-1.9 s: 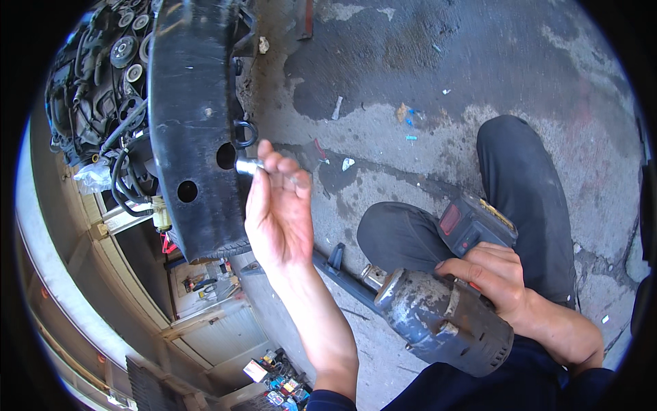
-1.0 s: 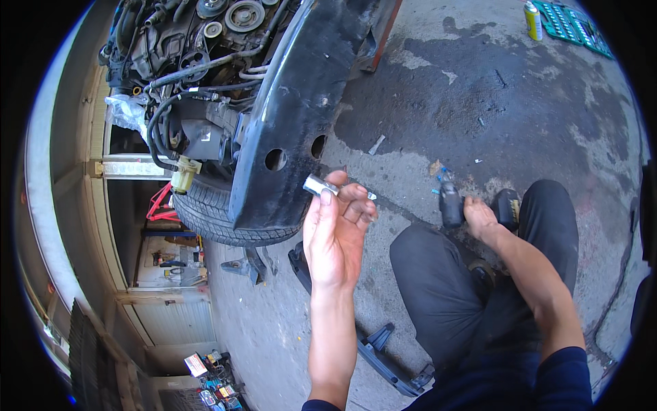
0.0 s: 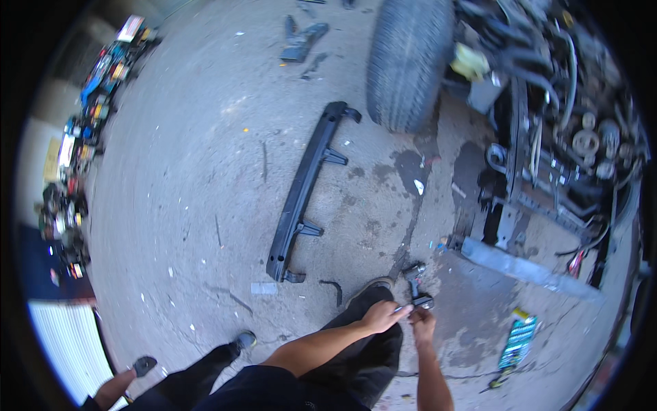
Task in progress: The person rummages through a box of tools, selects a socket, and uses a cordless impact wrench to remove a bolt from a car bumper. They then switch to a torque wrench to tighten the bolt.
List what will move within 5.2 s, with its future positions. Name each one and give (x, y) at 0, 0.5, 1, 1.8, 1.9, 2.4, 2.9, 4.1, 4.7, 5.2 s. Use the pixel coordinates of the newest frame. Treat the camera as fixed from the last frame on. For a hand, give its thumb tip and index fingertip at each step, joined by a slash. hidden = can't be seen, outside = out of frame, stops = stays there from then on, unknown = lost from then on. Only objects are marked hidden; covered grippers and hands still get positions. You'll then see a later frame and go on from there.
shiny chrome socket: (400, 308) (298, 317) (162, 66) (179, 4) outside outside outside outside outside outside
left hand: (409, 309)/(394, 317) (297, 291)/(300, 325) (160, 70)/(173, 67) (178, 6)/(185, 8) outside outside outside outside outside outside
right hand: (414, 312)/(414, 308) (292, 323)/(304, 311) (155, 71)/(162, 57) (176, 3)/(177, 1) outside outside outside outside outside outside

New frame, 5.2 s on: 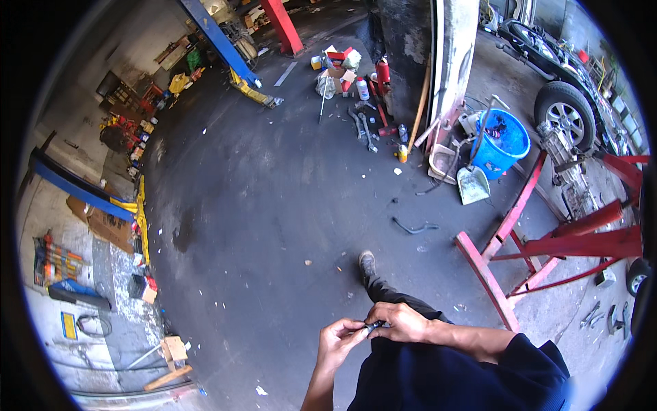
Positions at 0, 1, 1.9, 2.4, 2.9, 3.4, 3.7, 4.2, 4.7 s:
shiny chrome socket: (374, 326) (272, 92) (256, 26) (280, 33) (328, 70) hidden hidden hidden hidden
deep steel socket: hidden hidden hidden hidden hidden hidden (332, 70) (309, 18) (291, 35)
left hand: (363, 330)/(362, 326) (269, 97)/(271, 96) (295, 56)/(299, 59) (300, 64)/(301, 66) (319, 70)/(322, 71) (314, 71)/(317, 74) (308, 74)/(310, 78) (287, 53)/(288, 56) (299, 69)/(300, 72)
right hand: (372, 336)/(369, 324) (269, 91)/(271, 86) (256, 27)/(258, 25) (280, 34)/(283, 34) (326, 70)/(328, 70) (332, 89)/(332, 90) (330, 69)/(332, 71) (309, 17)/(314, 18) (290, 35)/(298, 35)

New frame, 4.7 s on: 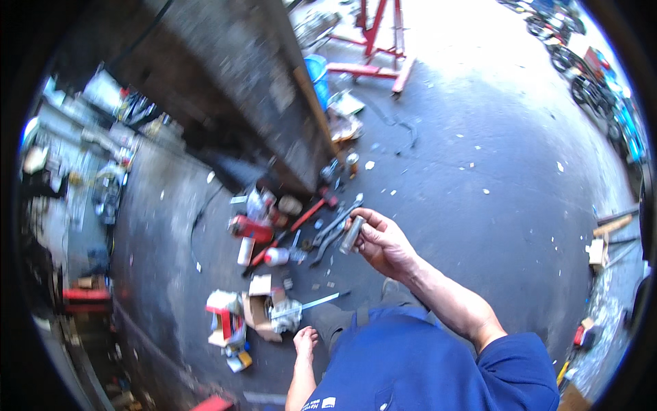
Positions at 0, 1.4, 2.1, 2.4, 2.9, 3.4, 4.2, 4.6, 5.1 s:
left hand: (309, 328)/(310, 327) (438, 70)/(439, 73) (422, 14)/(422, 17) (415, 16)/(416, 18) (401, 11)/(403, 13) outside outside outside outside
right hand: (365, 225)/(350, 212) (508, 59)/(508, 63) (478, 53)/(480, 56) (465, 16)/(469, 19) outside outside outside outside outside

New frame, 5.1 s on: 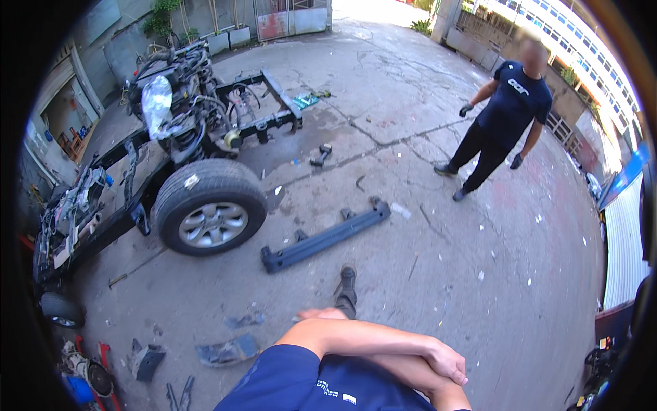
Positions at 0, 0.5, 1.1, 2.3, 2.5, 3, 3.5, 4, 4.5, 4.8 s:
deep steel socket: hidden (421, 140) (408, 76) (330, 45) (319, 39) (268, 41) (239, 56) (213, 71) (191, 87) (170, 90)
left hand: (466, 381)/(454, 386) (405, 98)/(403, 89) (354, 158)/(352, 164) (314, 107)/(316, 110) (317, 109)/(319, 111) (267, 39)/(269, 41) (238, 65)/(238, 68) (243, 75)/(246, 75) (190, 85)/(193, 87) (169, 89)/(172, 89)
right hand: (313, 325)/(311, 318) (424, 141)/(421, 147) (412, 75)/(406, 78) (329, 44)/(328, 45) (319, 39)/(318, 41) (270, 41)/(267, 41) (279, 57)/(279, 57) (216, 60)/(218, 61) (187, 75)/(186, 76) (166, 93)/(166, 95)

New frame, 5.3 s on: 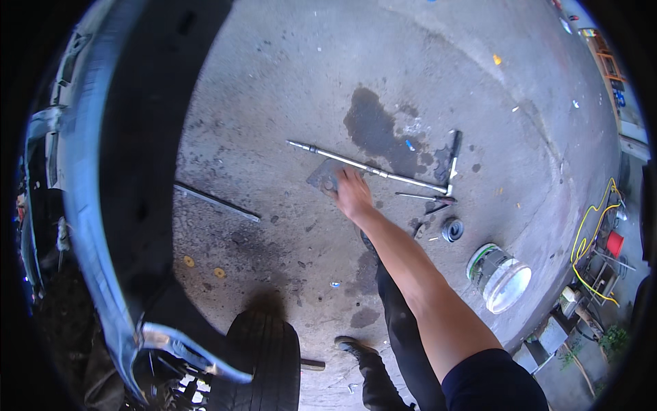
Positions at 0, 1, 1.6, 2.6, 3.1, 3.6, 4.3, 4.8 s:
deep steel socket: (324, 397) (297, 236) outside outside outside outside outside outside
ratchet wrench with long extension bar: (382, 173) (401, 184) outside hidden hidden hidden hidden hidden
black socket adapter: (313, 149) (321, 214) outside outside outside outside outside outside
slim steel bit socket: (298, 144) (295, 227) outside outside hidden hidden hidden hidden
left hand: outside (303, 222)/(310, 231) outside outside outside outside outside outside
right hand: (334, 193)/(339, 172) (321, 233)/(320, 215) outside outside outside outside outside outside

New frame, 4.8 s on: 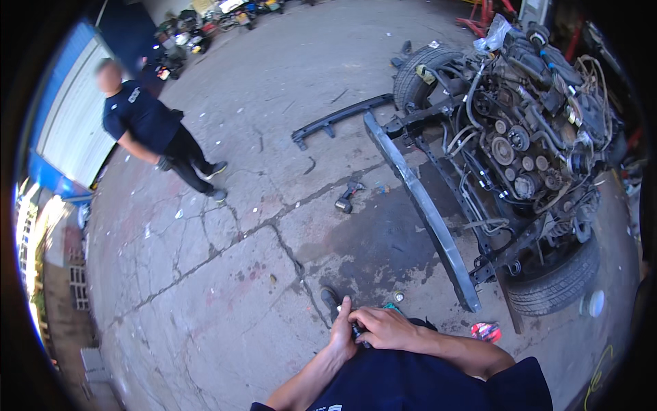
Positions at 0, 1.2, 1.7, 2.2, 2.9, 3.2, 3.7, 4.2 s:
cordless impact wrench: (349, 195) (349, 195) (349, 195) (355, 198) (353, 177) (352, 178) (346, 171) (356, 161)
deep steel socket: (342, 310) (277, 144) (322, 168) (346, 186) (361, 161) (362, 160) (364, 153) (377, 148)
black socket adapter: (357, 331) (287, 151) hidden hidden (359, 163) (359, 164) (357, 162) (372, 153)
left hand: (345, 300)/(363, 314) (285, 143)/(288, 151) (325, 171)/(320, 173) (346, 186)/(344, 186) (364, 154)/(364, 158) (366, 154)/(365, 158) (361, 153)/(363, 161) (371, 148)/(375, 157)
right hand: (361, 340)/(355, 320) (284, 148)/(289, 159) (327, 193)/(337, 195) (348, 199)/(358, 204) (345, 178)/(352, 179) (344, 179)/(351, 180) (343, 175)/(349, 176) (353, 161)/(359, 162)

